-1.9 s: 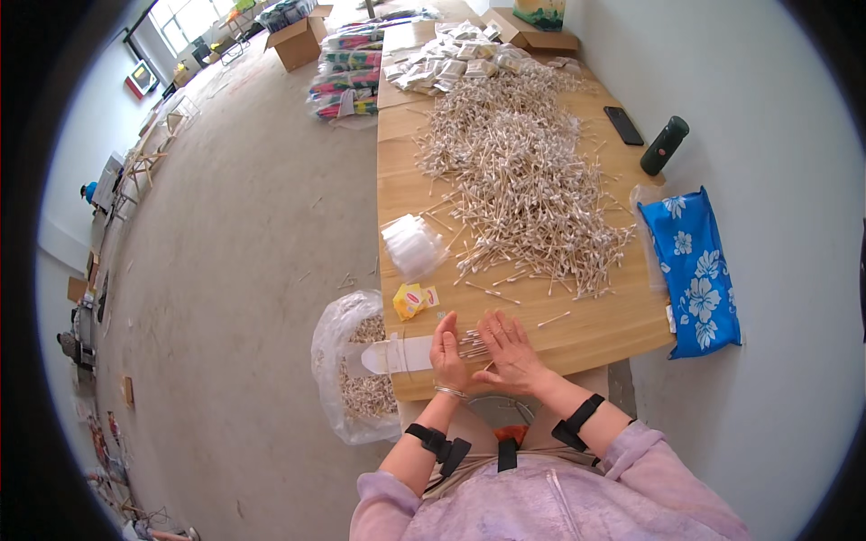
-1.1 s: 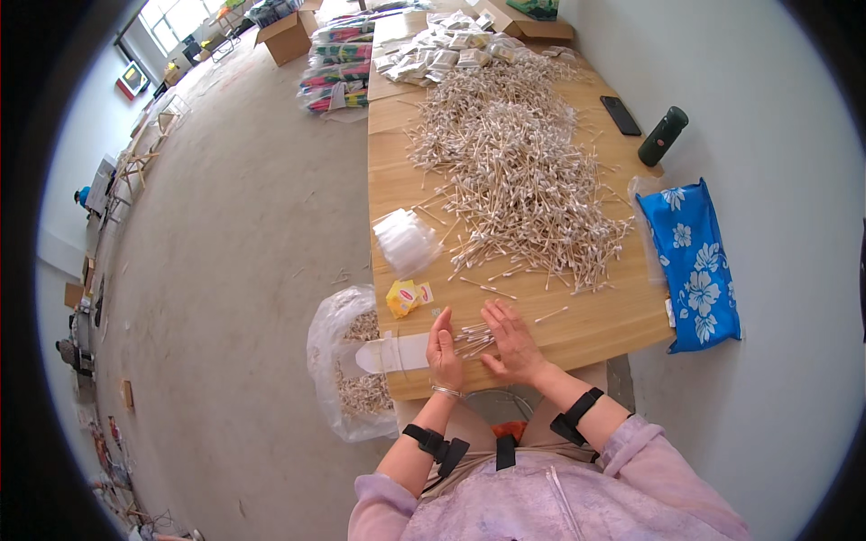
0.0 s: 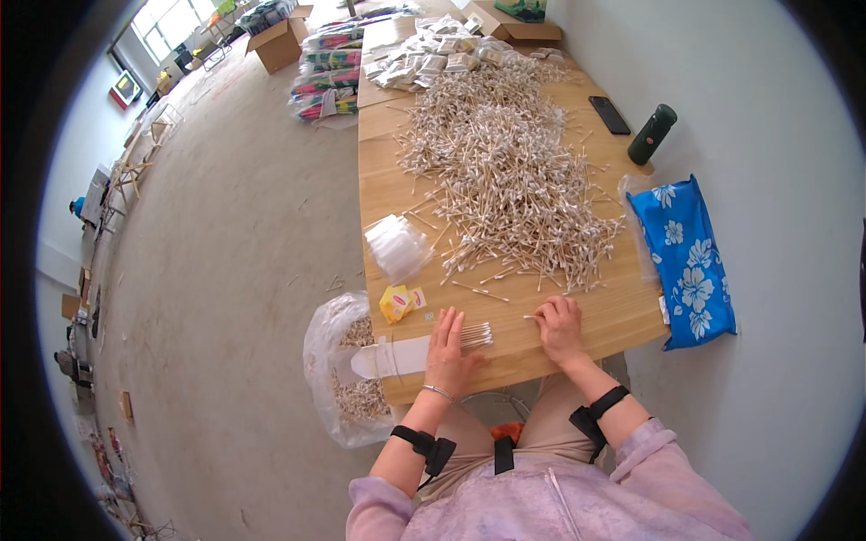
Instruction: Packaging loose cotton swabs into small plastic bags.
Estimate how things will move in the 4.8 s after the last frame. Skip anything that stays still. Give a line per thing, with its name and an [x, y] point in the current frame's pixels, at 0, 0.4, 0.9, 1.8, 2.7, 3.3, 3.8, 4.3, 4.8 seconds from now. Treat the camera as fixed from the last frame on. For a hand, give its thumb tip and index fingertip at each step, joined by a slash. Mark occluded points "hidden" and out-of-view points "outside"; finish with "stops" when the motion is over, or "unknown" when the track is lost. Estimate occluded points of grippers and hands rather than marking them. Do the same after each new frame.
left hand: [478, 357]/[460, 314] [460, 342]/[440, 319] [451, 333]/[442, 315] [433, 328]/[436, 311] [435, 331]/[436, 312] [434, 330]/[435, 312] [432, 330]/[435, 312] [433, 329]/[439, 310] [455, 344]/[443, 321]
right hand: [537, 320]/[539, 312] [470, 331]/[472, 312] unknown

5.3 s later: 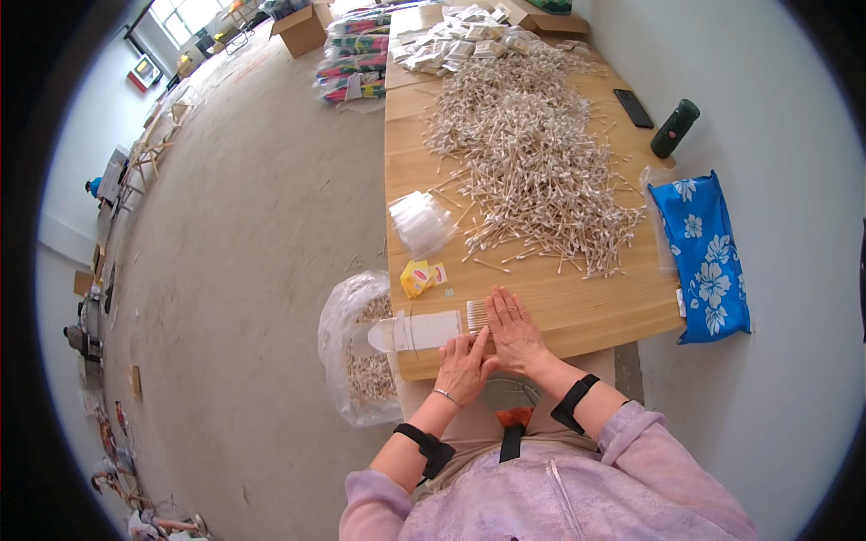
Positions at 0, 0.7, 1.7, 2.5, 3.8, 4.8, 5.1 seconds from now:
first bunch of cotton swabs: [478, 315] [478, 313] [477, 312] [476, 313] [433, 330] [417, 334] [406, 336]
left hand: [495, 361]/[484, 327] [500, 356]/[485, 318] [486, 342]/[479, 309] [480, 338]/[476, 301] [434, 324]/[422, 298] [394, 353]/[390, 316] [398, 355]/[393, 321]

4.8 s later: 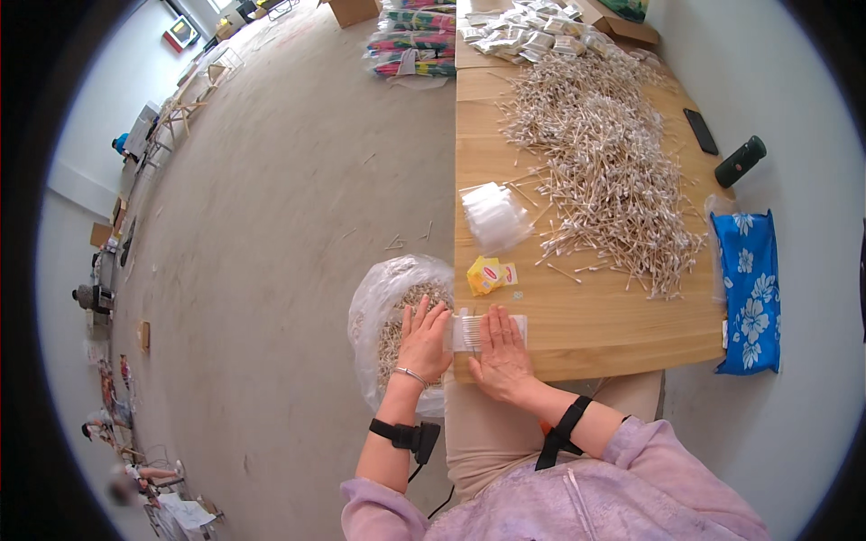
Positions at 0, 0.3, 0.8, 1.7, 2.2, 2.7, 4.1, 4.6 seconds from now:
first bunch of cotton swabs: [472, 333] [460, 334] [447, 334] [458, 331] stops
left hand: [445, 350]/[447, 310] [449, 352]/[449, 316] [429, 322]/[422, 312] [444, 315]/[445, 326] stops
right hand: [470, 361]/[487, 315] [458, 364]/[473, 317] [442, 365]/[463, 315] [460, 365]/[487, 318] [454, 366]/[483, 316] [452, 363]/[480, 312] [449, 364]/[473, 314] [483, 296]/[497, 266]

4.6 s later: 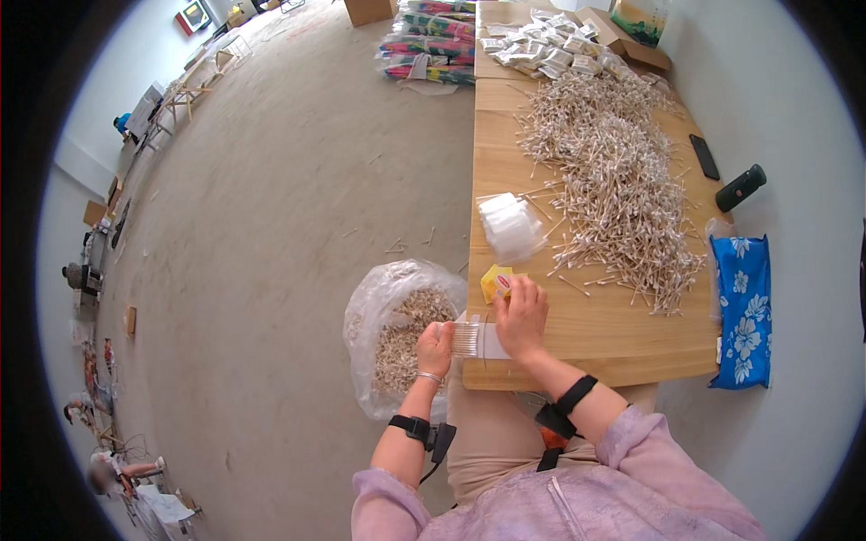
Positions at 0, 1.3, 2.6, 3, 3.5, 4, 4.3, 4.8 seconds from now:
first bunch of cotton swabs: [465, 338] [466, 339] [442, 338] [467, 332] [454, 337] stops
small clear plastic bag: [463, 338] [463, 339] [438, 338] [462, 331] [447, 337] stops
yellow label card: [505, 283] [481, 336] [443, 337] [450, 337] [460, 336] stops
second bunch of cotton swabs: hidden hidden [564, 266] [583, 314] [595, 319] [611, 314] [603, 314] [567, 309]
left hand: [449, 322]/[450, 334] [452, 321]/[448, 336] [427, 322]/[425, 324] [469, 329]/[465, 307] [575, 323]/[578, 296] [569, 318]/[571, 300] [566, 315]/[567, 308] [555, 338]/[559, 334]
right hand: [492, 305]/[508, 276] [485, 331]/[489, 339] [550, 276]/[559, 245] [573, 340]/[578, 310] [593, 333]/[604, 309] [619, 323]/[632, 305] [594, 325]/[610, 308] [583, 316]/[580, 308]

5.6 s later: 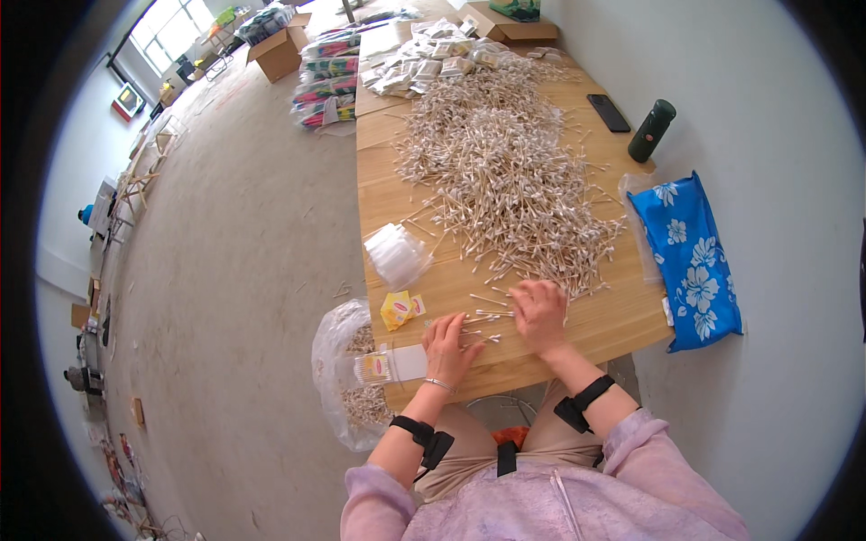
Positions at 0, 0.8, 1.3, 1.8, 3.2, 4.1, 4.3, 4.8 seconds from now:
second bunch of cotton swabs: [486, 322] [483, 324] [485, 327] [487, 328] [461, 335] [465, 338] stops
left hand: [477, 343]/[462, 314] [463, 340]/[461, 336] [471, 341]/[471, 327] [471, 337]/[471, 334] [463, 354]/[449, 320] [460, 353]/[441, 321] [451, 348]/[432, 319] [464, 339]/[449, 311]
right hand: [519, 305]/[518, 287] [517, 312]/[516, 308] [512, 320]/[506, 315] [520, 319]/[515, 315] [473, 368]/[474, 323] [481, 341]/[482, 304] [488, 333]/[495, 295] [479, 335]/[476, 304]

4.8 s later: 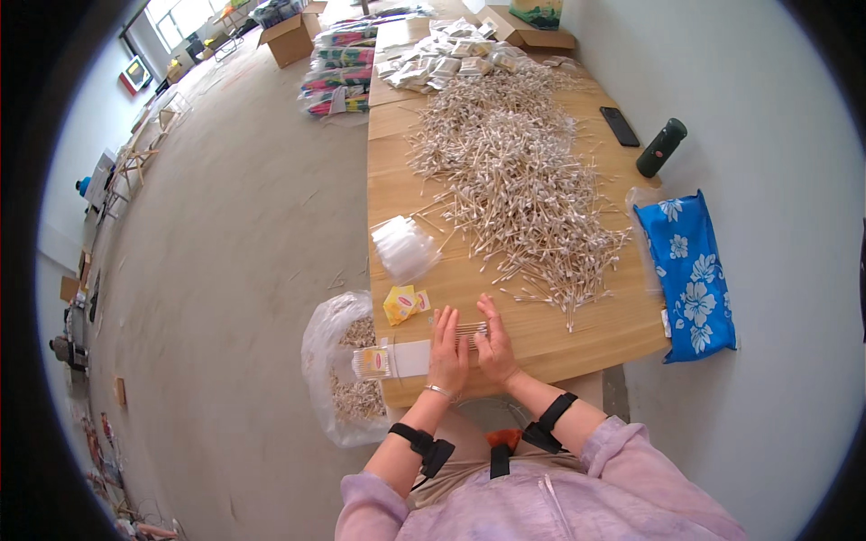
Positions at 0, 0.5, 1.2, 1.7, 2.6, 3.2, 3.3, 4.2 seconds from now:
single cotton swab: hidden hidden [450, 319] [474, 298] [349, 412] hidden hidden hidden
left hand: [464, 339]/[451, 310] [486, 365]/[466, 325] [446, 358]/[421, 326] [442, 353]/[426, 328] [344, 402]/[345, 403] [414, 373]/[405, 363] [437, 367]/[424, 348] [474, 358]/[448, 317]
right hand: [480, 336]/[479, 304] [504, 303]/[503, 302] [458, 319]/[459, 313] [470, 297]/[472, 298] [452, 357]/[452, 354] [477, 337]/[481, 334] [476, 337]/[479, 334] [495, 302]/[492, 298]

